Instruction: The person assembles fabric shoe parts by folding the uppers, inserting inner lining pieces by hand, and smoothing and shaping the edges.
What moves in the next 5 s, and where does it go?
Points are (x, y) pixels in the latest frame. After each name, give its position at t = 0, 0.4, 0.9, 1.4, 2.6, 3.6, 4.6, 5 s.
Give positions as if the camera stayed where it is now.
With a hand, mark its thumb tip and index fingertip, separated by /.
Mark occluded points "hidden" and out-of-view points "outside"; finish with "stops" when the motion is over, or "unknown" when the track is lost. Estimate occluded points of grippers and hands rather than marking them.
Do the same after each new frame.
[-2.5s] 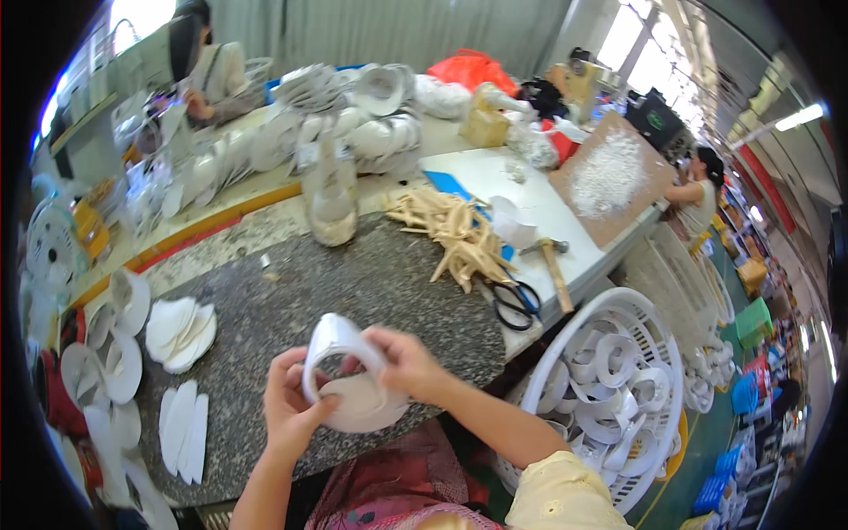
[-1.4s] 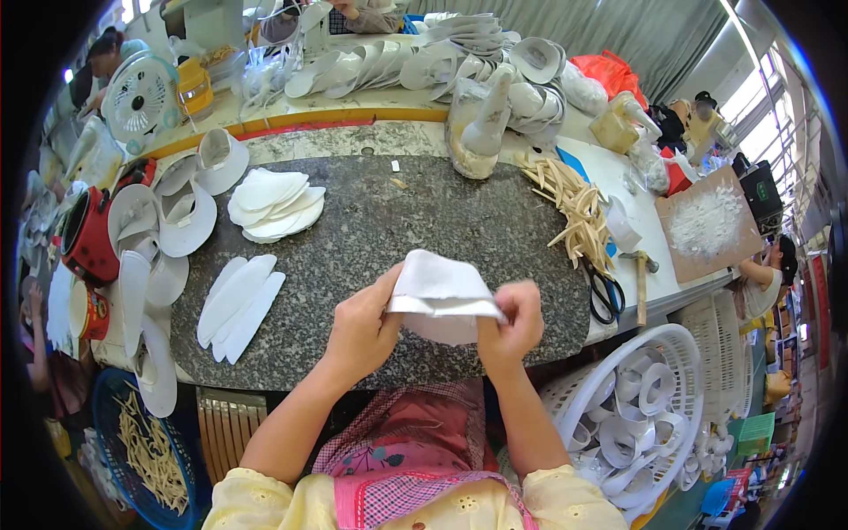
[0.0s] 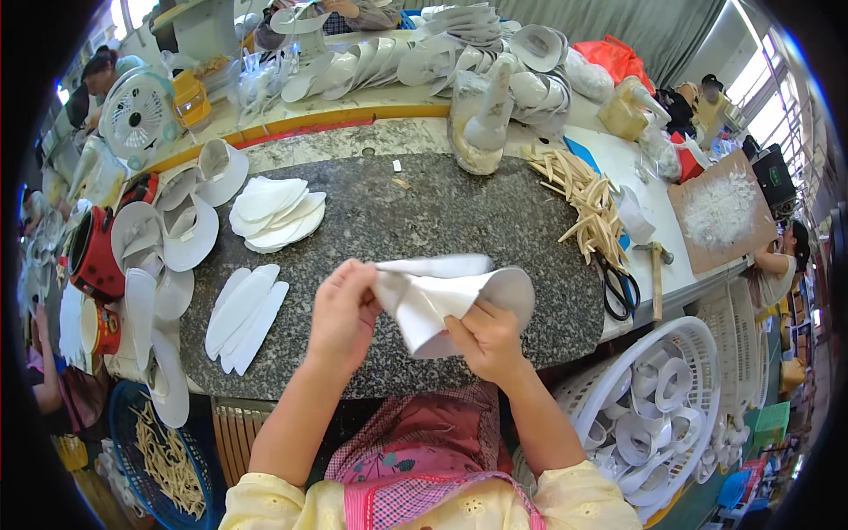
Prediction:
white shoe upper with rhinestone bow: (448, 305) (437, 306) (433, 290) (462, 327) (433, 325) (409, 287) (393, 297) (393, 297)
stack of long white lining strips: (245, 317) (245, 317) (245, 317) (245, 317) (245, 317) (259, 313) (253, 303) (262, 330)
left hand: (371, 274)/(375, 280) (366, 262)/(371, 275) (408, 342)/(410, 296) (413, 404)/(410, 367) (406, 283)/(429, 270) (253, 308)/(247, 293) (247, 363)/(243, 357) (272, 396)/(267, 380)
right hand: (447, 318)/(444, 310) (451, 342)/(438, 330) (455, 354)/(442, 322) (436, 395)/(416, 363) (443, 392)/(434, 367) (401, 338)/(407, 316) (276, 365)/(262, 340) (309, 390)/(291, 377)

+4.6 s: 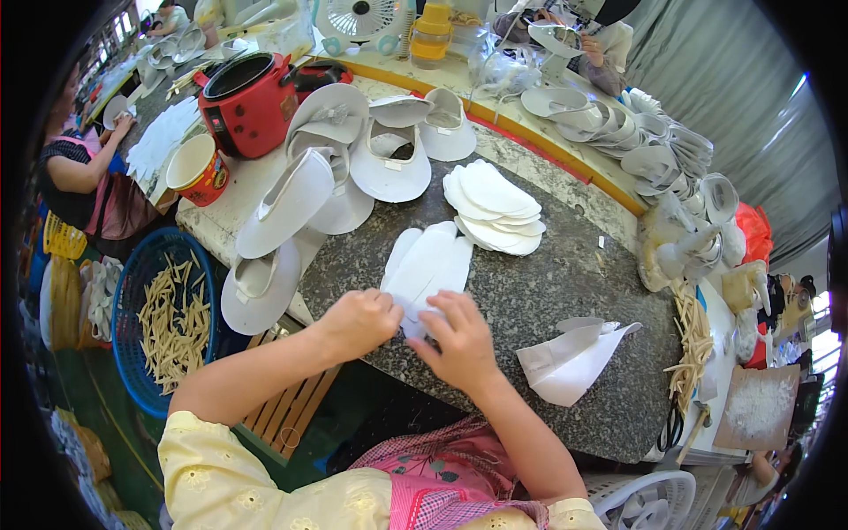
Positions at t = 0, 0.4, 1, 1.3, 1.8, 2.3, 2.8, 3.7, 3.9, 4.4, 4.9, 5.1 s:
stack of long white lining strips: (427, 272) (426, 304) (429, 319) (428, 324) (458, 326) (488, 322) (425, 239) (406, 270) stops
single long white lining strip: hidden (415, 302) (415, 302) (411, 312) (432, 317) (464, 316) (304, 110) (247, 99) (249, 98) (254, 83) (248, 28) (494, 93)
left hand: (378, 320)/(381, 312) (396, 369)/(407, 354) (400, 384)/(405, 370) (389, 385)/(403, 369) (414, 375)/(429, 362) (460, 385)/(463, 356) (232, 108)/(240, 112) (234, 95)/(233, 95) (243, 96)/(240, 90) (240, 77)/(235, 76) (238, 20)/(241, 24) (488, 72)/(483, 67)
right hand: (416, 343)/(424, 315) (435, 383)/(430, 364) (430, 395)/(429, 382) (427, 406)/(425, 394) (442, 426)/(446, 404) (472, 379)/(463, 372) (448, 314)/(440, 316) (456, 367)/(459, 369) unknown

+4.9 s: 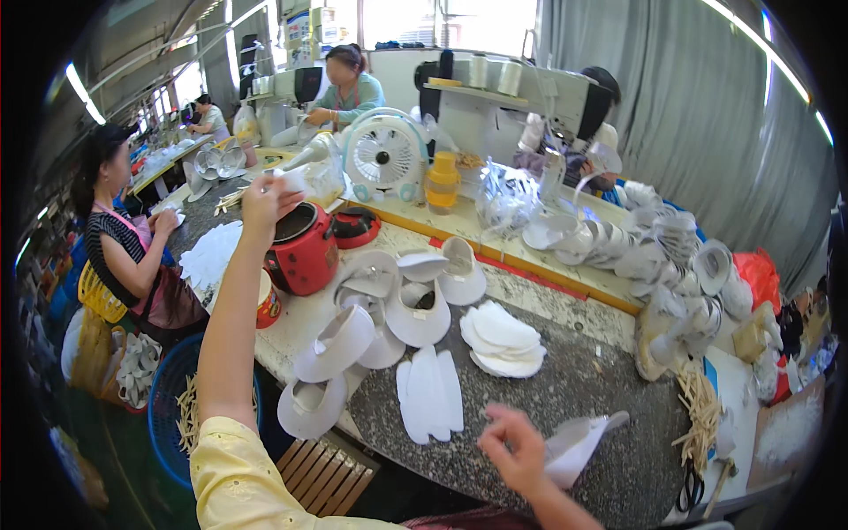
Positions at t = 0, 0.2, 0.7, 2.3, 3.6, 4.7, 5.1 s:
white shoe upper with rhinestone bow: (578, 447) (578, 447) (578, 447) (512, 502) (535, 466) (538, 469) (515, 500)
single long white lining strip: (289, 182) (485, 253) (640, 434) hidden hidden hidden hidden
left hand: (283, 179)/(285, 183) (472, 251)/(468, 248) (597, 460)/(609, 417) (484, 477)/(501, 464) (479, 470)/(507, 459) (489, 473)/(513, 467) (473, 476)/(496, 477)
right hand: (484, 439)/(492, 410) (527, 391)/(554, 329) (615, 457)/(631, 448) (529, 493)/(539, 477) (558, 466)/(569, 455) (538, 489)/(538, 473) (517, 500)/(513, 480)

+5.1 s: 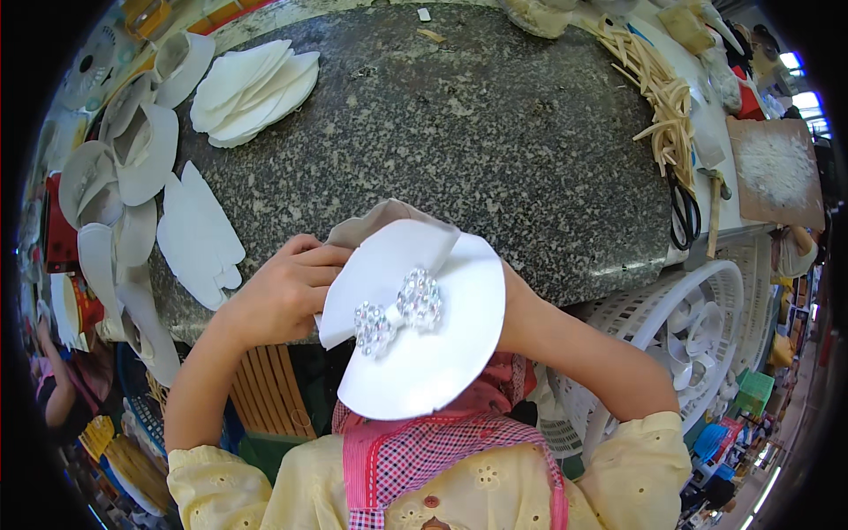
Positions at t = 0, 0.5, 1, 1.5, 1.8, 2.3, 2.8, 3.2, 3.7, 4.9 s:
white shoe upper with rhinestone bow: (413, 311) (349, 246) (375, 301) (358, 281) (384, 265) (450, 235) (447, 253) (432, 268) (440, 212) (492, 111)
left hand: (326, 308)/(355, 295) (379, 349)/(383, 333) (358, 356)/(372, 328) (349, 347)/(354, 318) (377, 333)/(374, 301) (393, 312)/(393, 275) (395, 330)/(397, 286) (381, 330)/(387, 304) (423, 288)/(396, 209) (493, 153)/(478, 132)
right hand: (417, 308)/(394, 279) (415, 296)/(395, 277) (423, 321)/(415, 294) (429, 314)/(400, 294) (434, 320)/(404, 293) (478, 287)/(448, 255) (475, 302)/(452, 270) (455, 305)/(434, 275) (490, 264)/(459, 212) (489, 226)/(492, 191)

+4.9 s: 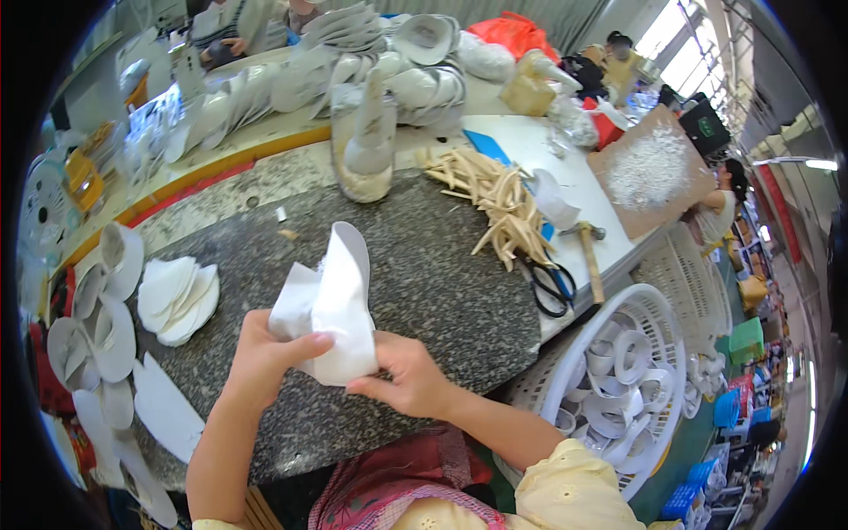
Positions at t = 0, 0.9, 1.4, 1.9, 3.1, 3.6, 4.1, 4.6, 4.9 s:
white shoe upper with rhinestone bow: (329, 307) (317, 335) (313, 332) (302, 359) (305, 379) (298, 374) (302, 371) (316, 374) (307, 362)
pile of tan crescent inserts: (496, 200) (497, 182) (495, 209) stops
left hand: (331, 344)/(326, 323) (297, 367)/(299, 358) (296, 375)/(295, 364) (284, 407)/(286, 392) (289, 418)/(290, 400) (282, 420)/(292, 404) (279, 418)/(295, 403) (300, 429)/(300, 402) (297, 429)/(299, 389)
right hand: (350, 387)/(346, 362) (433, 169)/(444, 158) (467, 266)/(459, 254) (461, 244)/(466, 238) (327, 377)/(323, 366) (317, 372)/(306, 365) (320, 370)/(313, 365) (322, 378)/(319, 366) (319, 366)/(315, 357)

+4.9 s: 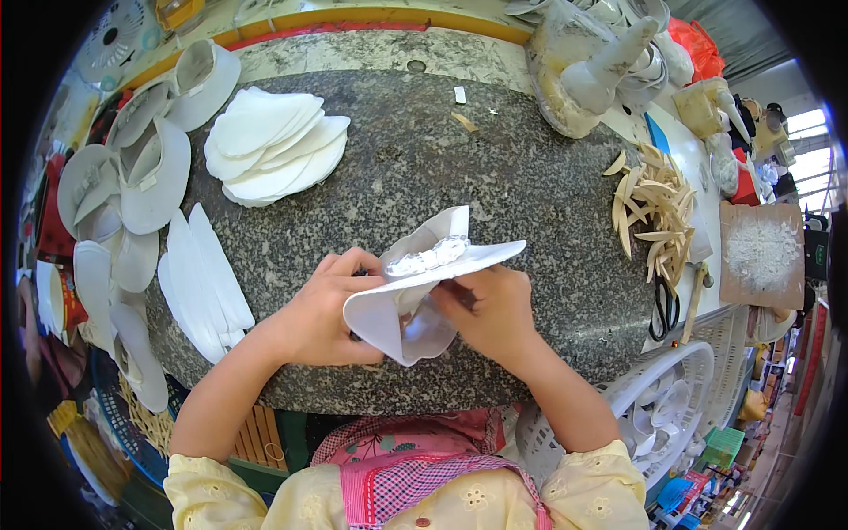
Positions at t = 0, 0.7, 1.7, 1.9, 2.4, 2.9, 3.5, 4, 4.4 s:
white shoe upper with rhinestone bow: (424, 281) (408, 256) (422, 246) (422, 258) (418, 242) (417, 231) (441, 233) (506, 297) (540, 341)
left hand: (374, 357)/(399, 310) (378, 337)/(394, 304) (389, 326)/(389, 292) (387, 334)/(385, 298) (385, 329)/(392, 297) (381, 326)/(392, 297) (392, 312)/(393, 281) (488, 415)/(495, 315) (503, 400)/(515, 335)
right hand: (437, 292)/(437, 280) (433, 280)/(439, 270) (438, 315)/(432, 287) (440, 321)/(436, 297) (438, 278)/(437, 267) (431, 272)/(438, 253) (444, 319)/(433, 295) (534, 353)/(510, 282) (611, 388)/(584, 362)

